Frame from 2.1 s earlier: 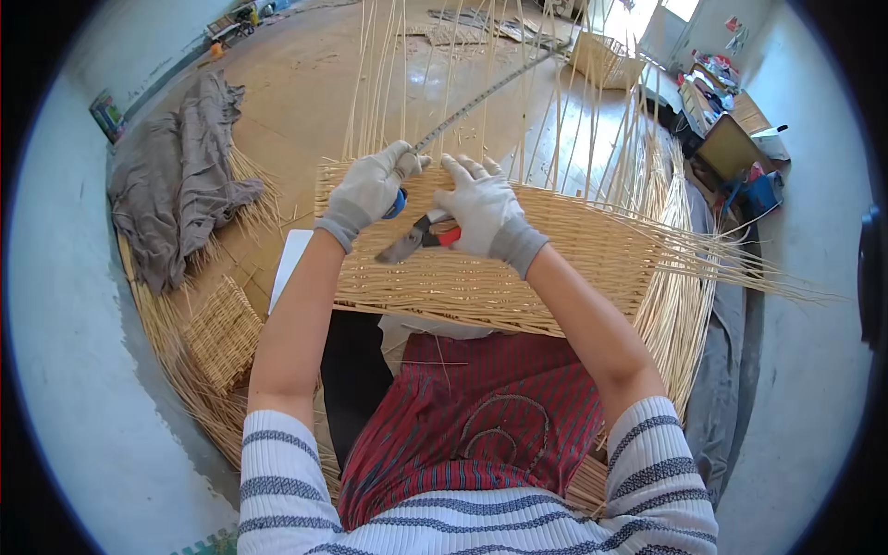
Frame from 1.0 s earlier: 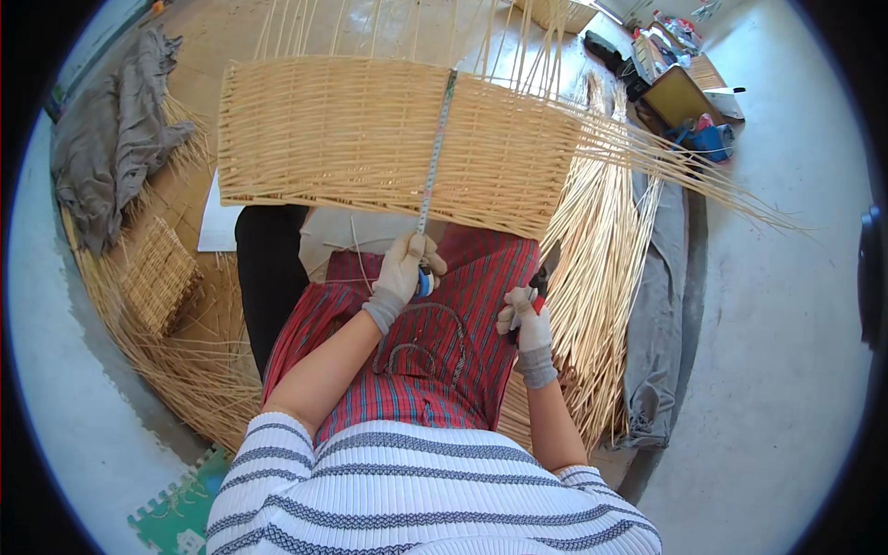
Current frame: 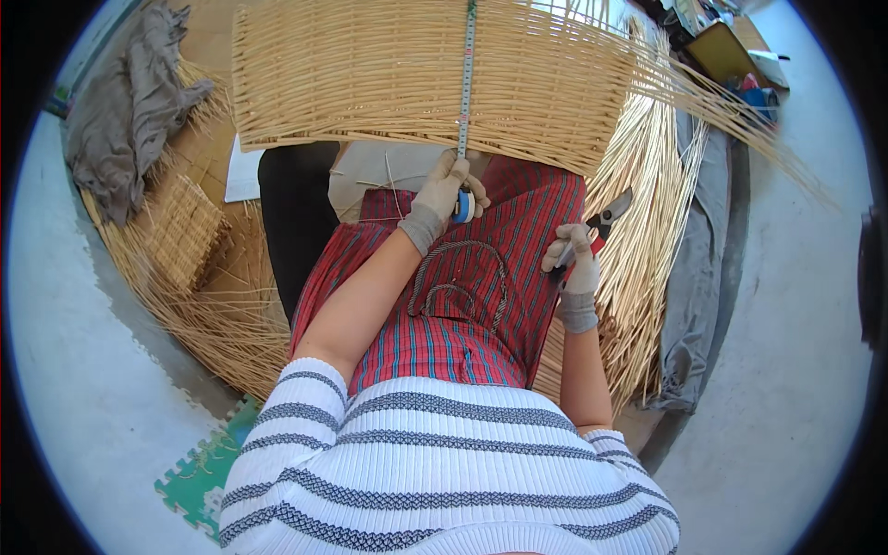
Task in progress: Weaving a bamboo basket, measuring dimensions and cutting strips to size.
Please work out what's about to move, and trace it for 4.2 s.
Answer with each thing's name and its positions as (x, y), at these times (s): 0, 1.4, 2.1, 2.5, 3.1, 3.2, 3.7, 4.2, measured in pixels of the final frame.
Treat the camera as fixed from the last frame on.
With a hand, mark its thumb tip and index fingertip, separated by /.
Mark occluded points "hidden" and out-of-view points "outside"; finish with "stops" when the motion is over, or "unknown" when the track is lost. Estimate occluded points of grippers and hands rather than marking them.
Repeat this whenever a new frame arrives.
large unfinished woven basket: (430, 76) (426, 74) (429, 85) (426, 88) (419, 105) (417, 101) (423, 93) (427, 92)
blue tape measure: (463, 207) (484, 205) (445, 223) (449, 217) hidden hidden hidden hidden
red-handled pruning shears: (597, 229) (603, 232) (589, 228) (588, 234) (539, 181) (517, 163) (492, 101) (486, 155)
left hand: (462, 157)/(470, 155) (488, 161)/(480, 153) (445, 173)/(454, 178) (445, 174)/(458, 170) (484, 53)/(478, 42) (488, 48)/(483, 38) (414, 38)/(410, 35) (438, 52)/(439, 27)
right hand: (579, 228)/(564, 234) (580, 232)/(567, 235) (564, 233)/(566, 239) (564, 237)/(566, 242) (524, 205)/(569, 179) (513, 193)/(557, 161) (481, 135)/(540, 95) (481, 180)/(509, 157)

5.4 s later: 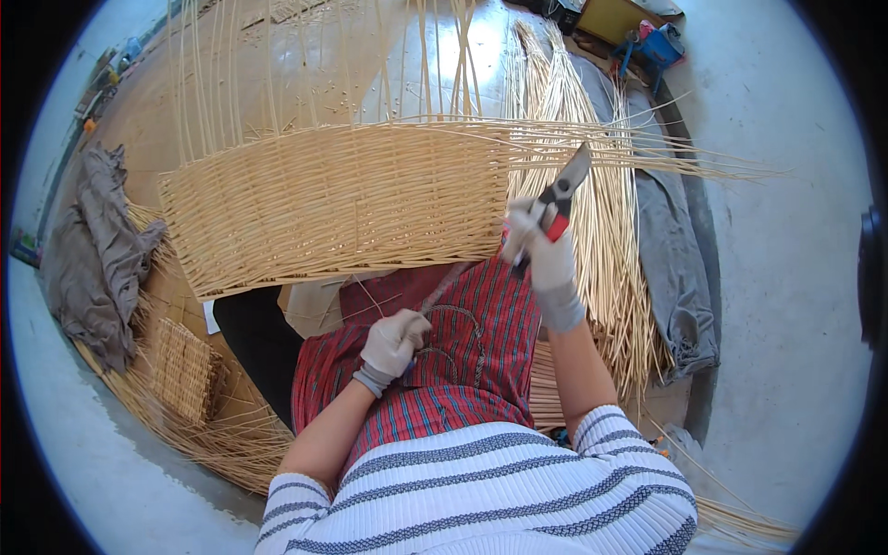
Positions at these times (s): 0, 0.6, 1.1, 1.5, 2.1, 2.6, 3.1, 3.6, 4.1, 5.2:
large unfinished woven basket: (340, 205) (336, 201) (339, 193) (334, 194) (323, 217) (320, 217) (317, 218) (320, 220) (323, 217) (327, 217)
blue tape measure: (411, 354) (420, 312) (418, 299) (419, 303) hidden hidden hidden hidden hidden hidden
red-handled pruning shears: (558, 203) (511, 271) (529, 281) (512, 283) (471, 111) (420, 133) (423, 133) (410, 140) (465, 134) (561, 194)
left hand: (424, 327)/(423, 316) (403, 267)/(422, 276) (409, 260)/(418, 257) (407, 264)/(419, 266) (445, 169)/(449, 160) (456, 218)/(463, 163) (465, 203)/(470, 174) (465, 189)/(467, 160) (537, 185)/(535, 183) (424, 228)/(414, 229)
right hand: (518, 214)/(511, 207) (488, 287)/(479, 283) (508, 289)/(501, 284) (491, 294)/(488, 289) (481, 149)/(506, 92) (452, 123)/(436, 96) (458, 137)/(443, 102) (441, 140)/(436, 114) (500, 128)/(490, 101) (547, 218)/(545, 208)

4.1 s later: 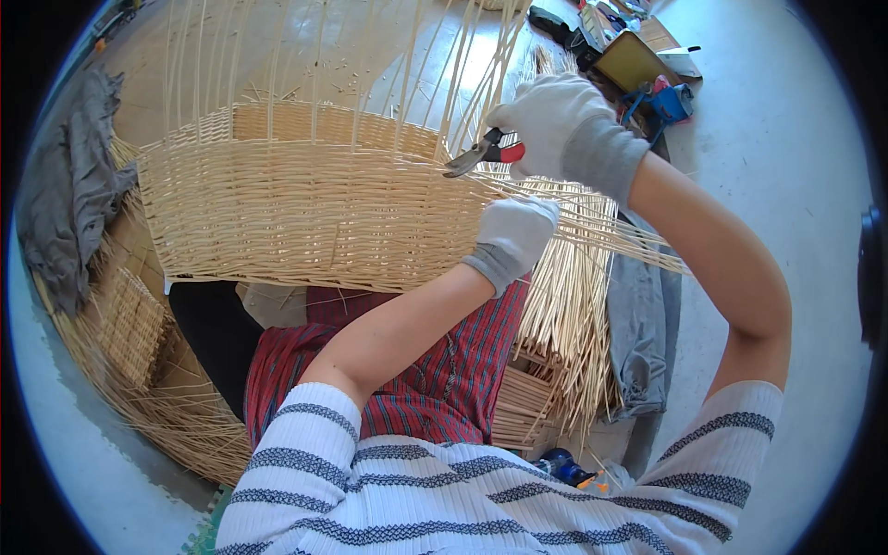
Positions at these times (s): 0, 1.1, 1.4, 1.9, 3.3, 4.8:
large unfinished woven basket: (319, 201) (328, 203) (330, 206) (329, 204) (338, 179) (338, 179)
blue tape measure: hidden hidden hidden hidden (396, 344) (361, 445)
red-handled pruning shears: (487, 151) (568, 233) (486, 290) (449, 306) (461, 295) (359, 393)
thin cut bamboo strip: hidden (423, 318) (477, 90) (457, 85) hidden hidden
left hand: (538, 216)/(536, 213) (426, 237)/(415, 236) (399, 147)/(406, 136) (402, 136)/(398, 132) (426, 317)/(422, 309) (400, 419)/(371, 344)
right hand: (524, 155)/(519, 126) (550, 253)/(548, 242) (464, 307)/(454, 303) (432, 327)/(422, 323) (432, 312)/(428, 301) (369, 430)/(364, 417)

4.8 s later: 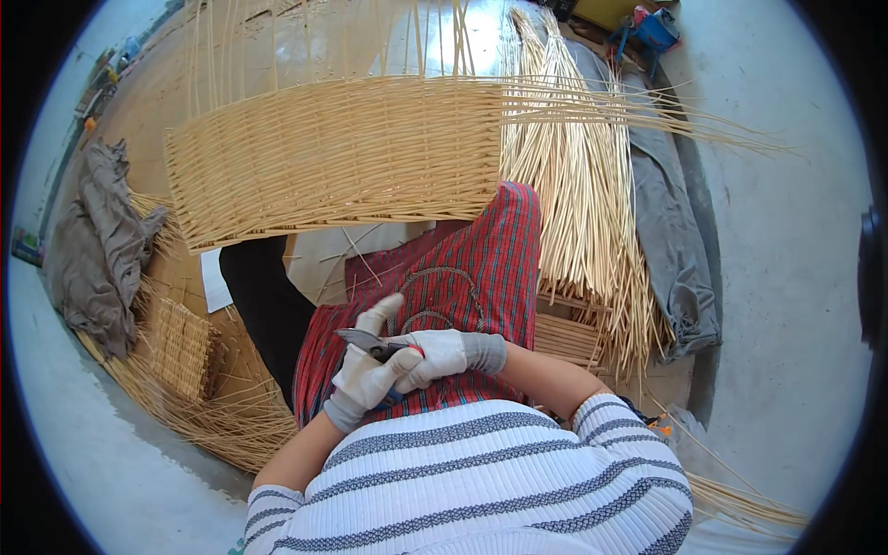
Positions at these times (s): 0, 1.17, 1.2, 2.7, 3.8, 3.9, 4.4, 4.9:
blue tape measure: (388, 395) (431, 269) (432, 270) (447, 277) hidden hidden hidden hidden
red-handled pruning shears: (384, 347) (551, 242) (550, 244) (527, 240) (503, 174) (529, 157) (492, 70) (460, 73)
left hand: (421, 360)/(388, 296) (420, 227)/(429, 228) (421, 228)/(427, 227) (449, 229)/(457, 235) (444, 151)/(454, 121) (442, 152)/(453, 122) (531, 141)/(539, 124) (520, 117)/(517, 112)
right hand: (398, 382)/(393, 372) (527, 245)/(518, 241) (527, 246)/(517, 242) (515, 239)/(512, 231) (488, 182)/(484, 192) (509, 170)/(503, 175) (525, 58)/(505, 48) (484, 53)/(459, 53)

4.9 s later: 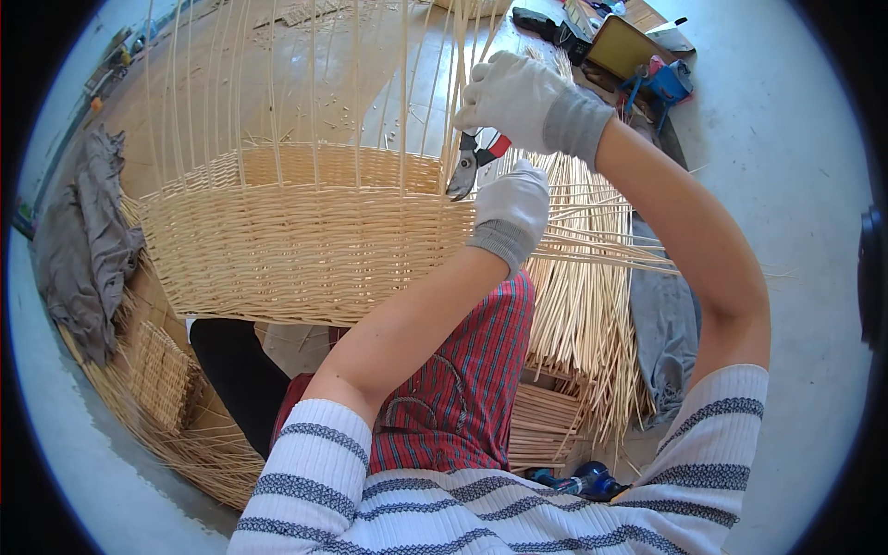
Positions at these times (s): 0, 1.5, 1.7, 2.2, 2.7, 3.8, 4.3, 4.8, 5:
large unfinished woven basket: (316, 239) (320, 250) (320, 250) (307, 245) (286, 252) (316, 243) (322, 240) (332, 218) (335, 211)
blue tape measure: hidden hidden (251, 329) (244, 447) (305, 363) (533, 191) (536, 196) (441, 307) (404, 334)
red-handled pruning shears: (472, 157) (588, 317) (568, 325) (552, 335) stops
left hand: (529, 198)/(527, 191) (467, 231)/(476, 215) (220, 293)/(218, 279) (216, 425)/(222, 421) (301, 338)/(304, 336) (133, 211)/(130, 210) (142, 197)/(139, 198) (195, 280)/(181, 260) (195, 282)/(183, 262)
right hand: (501, 124)/(472, 121) (550, 291)/(564, 281) (540, 327)/(559, 322) (455, 299)/(450, 281) (300, 352)/(300, 309) (521, 187)/(529, 187) (525, 194)/(535, 192) (432, 306)/(445, 296) (391, 340)/(396, 337)

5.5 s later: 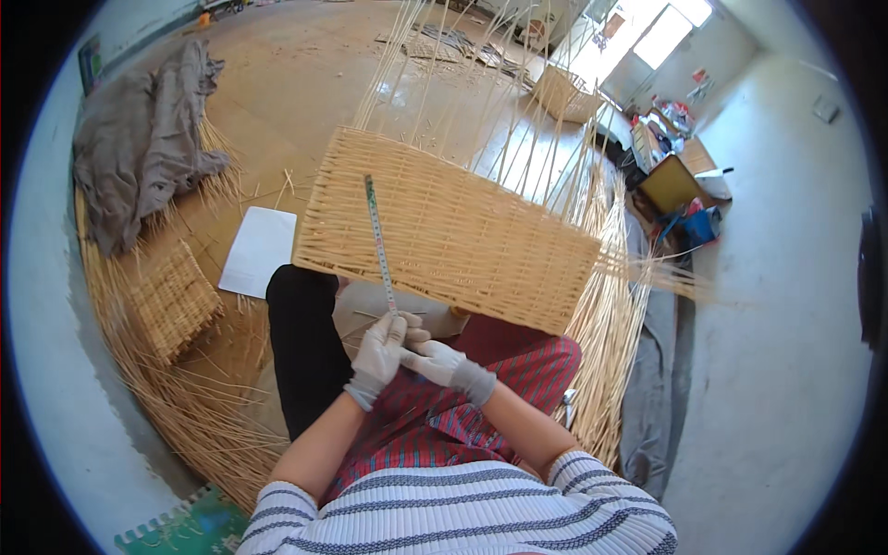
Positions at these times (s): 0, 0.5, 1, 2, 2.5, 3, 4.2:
large unfinished woven basket: (444, 233) (438, 231) (429, 233) (414, 233) (413, 234) (415, 234) (416, 241)
blue tape measure: (407, 347) (384, 338) (387, 336) (372, 316) (377, 312) (406, 319) (417, 321)
left hand: (399, 317)/(413, 321) (390, 275)/(403, 292) (389, 276)/(401, 288) (370, 288)/(383, 292) (374, 287)/(385, 289) (406, 297)/(418, 303) (413, 300)/(423, 306)
right hand: (412, 339)/(408, 339) (430, 123)/(423, 126) (413, 138)/(404, 139) (421, 143)/(405, 129) (420, 135)/(418, 121) (437, 147)/(449, 144) (443, 147)/(453, 142)

